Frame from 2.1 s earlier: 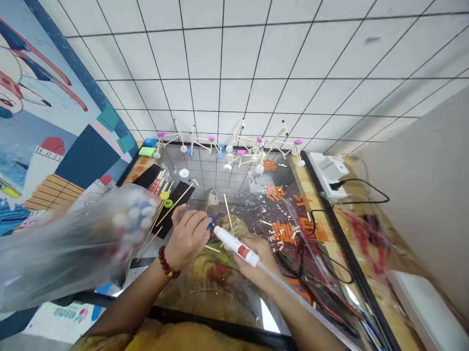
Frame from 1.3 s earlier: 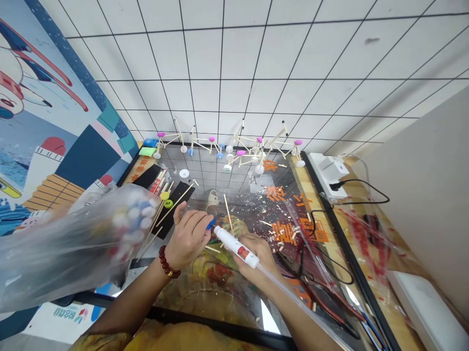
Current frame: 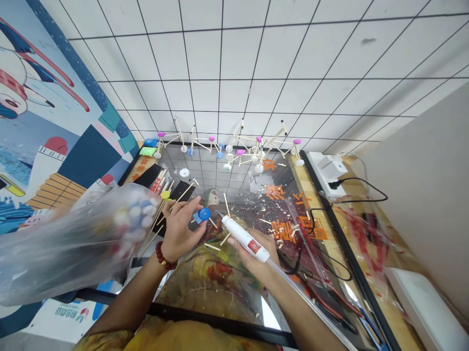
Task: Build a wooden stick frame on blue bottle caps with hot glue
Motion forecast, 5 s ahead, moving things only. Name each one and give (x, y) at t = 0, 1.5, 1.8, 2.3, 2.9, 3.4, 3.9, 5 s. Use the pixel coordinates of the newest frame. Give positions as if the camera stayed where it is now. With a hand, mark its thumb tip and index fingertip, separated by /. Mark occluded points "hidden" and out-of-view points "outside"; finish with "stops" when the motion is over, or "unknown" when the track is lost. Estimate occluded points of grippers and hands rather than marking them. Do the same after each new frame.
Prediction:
white hot glue gun: (244, 239) (256, 239) (271, 219) (271, 207) (294, 199) (301, 206) stops
dark blue bottle cap: (204, 214) (193, 225) (202, 196) stops
stick bicycle model with pink and white caps: (245, 159) (245, 159) (245, 159) (245, 159) (245, 159) (245, 159) (245, 159) (257, 156)
left hand: (201, 218)/(202, 198) (192, 232)/(168, 204) (201, 204)/(198, 179) (192, 210)/(187, 186) (184, 218)/(179, 198) (175, 211)/(168, 194) (219, 174)/(221, 167) (251, 157)/(254, 159)
right hand: (230, 238)/(245, 250) (239, 236)/(249, 247) (251, 221)/(259, 228) (267, 219)/(268, 214) (285, 206)/(287, 203) (300, 216)/(304, 223) (244, 241)/(242, 243) (244, 243)/(245, 247)

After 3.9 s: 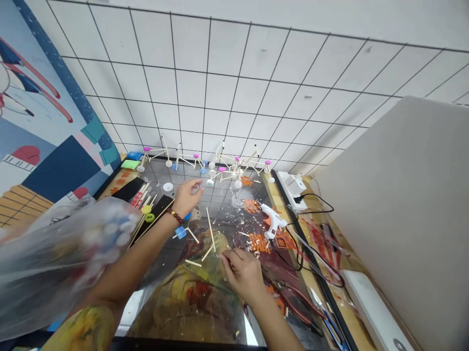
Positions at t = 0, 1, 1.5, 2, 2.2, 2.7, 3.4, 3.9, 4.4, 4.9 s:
stick bicycle model with pink and white caps: (225, 175) (236, 174) (229, 184) (226, 184) (225, 184) (219, 185) (214, 183) (211, 182) (186, 168) (213, 178)
left hand: (203, 188)/(204, 182) (231, 174)/(234, 176) (224, 183)/(229, 182) (218, 184)/(223, 168) (223, 184)/(224, 173) (216, 184)/(212, 181) (207, 188)/(205, 179) (206, 181)/(204, 177) (184, 169)/(180, 164) (210, 177)/(209, 172)

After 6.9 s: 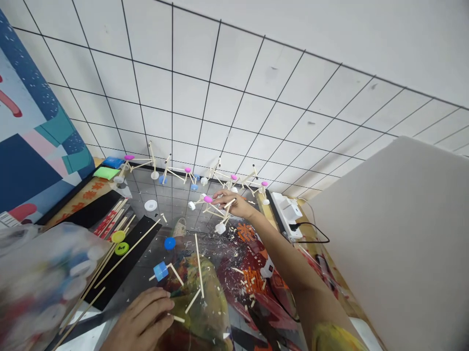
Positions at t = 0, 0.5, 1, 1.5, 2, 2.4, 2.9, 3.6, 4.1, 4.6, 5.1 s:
stick bicycle model with pink and white caps: (213, 209) (211, 211) (227, 204) (224, 191) (222, 181) (220, 185) (219, 190) (219, 195) (218, 193) (223, 191) (223, 191)
right hand: (217, 207)/(211, 206) (214, 212)/(208, 213) (230, 204)/(223, 204) (229, 193)/(229, 193) (228, 182)/(229, 181) (228, 184)/(228, 186) (228, 190)/(229, 191) (228, 201)/(230, 187) (227, 197)/(227, 187) (182, 172)/(181, 169) (181, 169)/(181, 169)

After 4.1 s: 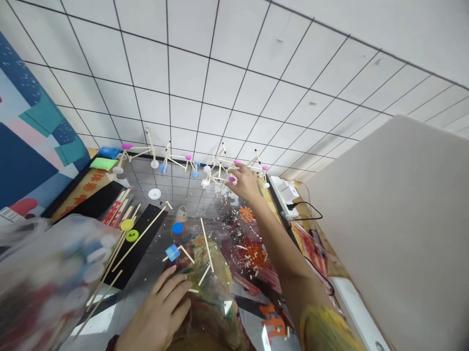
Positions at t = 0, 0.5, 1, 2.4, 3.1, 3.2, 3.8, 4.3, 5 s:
stick bicycle model with pink and white caps: (221, 178) (226, 176) (226, 176) hidden (223, 177) (221, 178) (198, 181) (177, 169) (180, 174)
left hand: (185, 307)/(191, 305) (191, 309)/(191, 308) (189, 302)/(194, 289) (185, 302)/(189, 305) (181, 305)/(195, 308) (179, 305)/(196, 308) (189, 318)/(195, 314) (187, 308)/(192, 310) (187, 315)/(194, 313)
right hand: (229, 182)/(229, 172) (184, 160)/(182, 157) (181, 157)/(181, 157) (206, 153)/(203, 153) (233, 183)/(233, 177) (227, 182)/(227, 175) (205, 180)/(204, 182) (180, 169)/(179, 170) (191, 190)/(196, 184)

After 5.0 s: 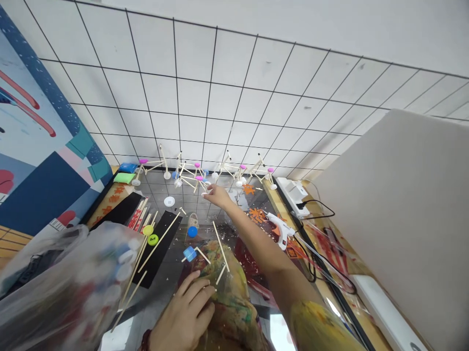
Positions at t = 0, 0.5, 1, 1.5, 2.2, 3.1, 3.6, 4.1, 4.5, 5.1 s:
clear plastic bag of bottle caps: (77, 285) (77, 285) (77, 285) (77, 285) (77, 285) (77, 285) (77, 285) (92, 291) (104, 296) (113, 284)
left hand: (210, 308)/(216, 308) (210, 305)/(215, 305) (211, 304)/(214, 304) (207, 310)/(220, 303) (179, 280)/(186, 273) (178, 252)/(181, 247) (171, 254)/(173, 244) unknown
right hand: (203, 196)/(207, 190) (198, 197)/(196, 192) (202, 194)/(198, 187) (220, 201)/(217, 201) (236, 260)/(234, 259) (235, 256)/(233, 254) (230, 265)/(227, 261) (218, 297)/(210, 291) outside (98, 339)/(103, 328)

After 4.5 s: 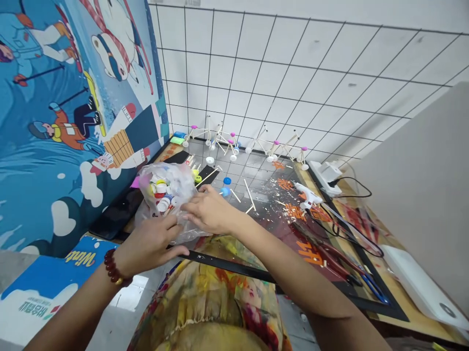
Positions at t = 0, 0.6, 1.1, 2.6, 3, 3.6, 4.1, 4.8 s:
clear plastic bag of bottle caps: (167, 198) (167, 201) (171, 205) (156, 190) (161, 197) (161, 197) (154, 194) (143, 189)
left hand: (186, 243)/(183, 234) (160, 222)/(159, 205) (154, 209)/(157, 206) (148, 193)/(159, 179) (150, 209)/(150, 211) unknown
right hand: (183, 217)/(182, 213) (172, 205)/(172, 205) (186, 203)/(176, 194) (179, 238)/(168, 226) (184, 205)/(173, 190) (182, 224)/(173, 207) (221, 239)/(214, 235) (258, 204)/(253, 199)

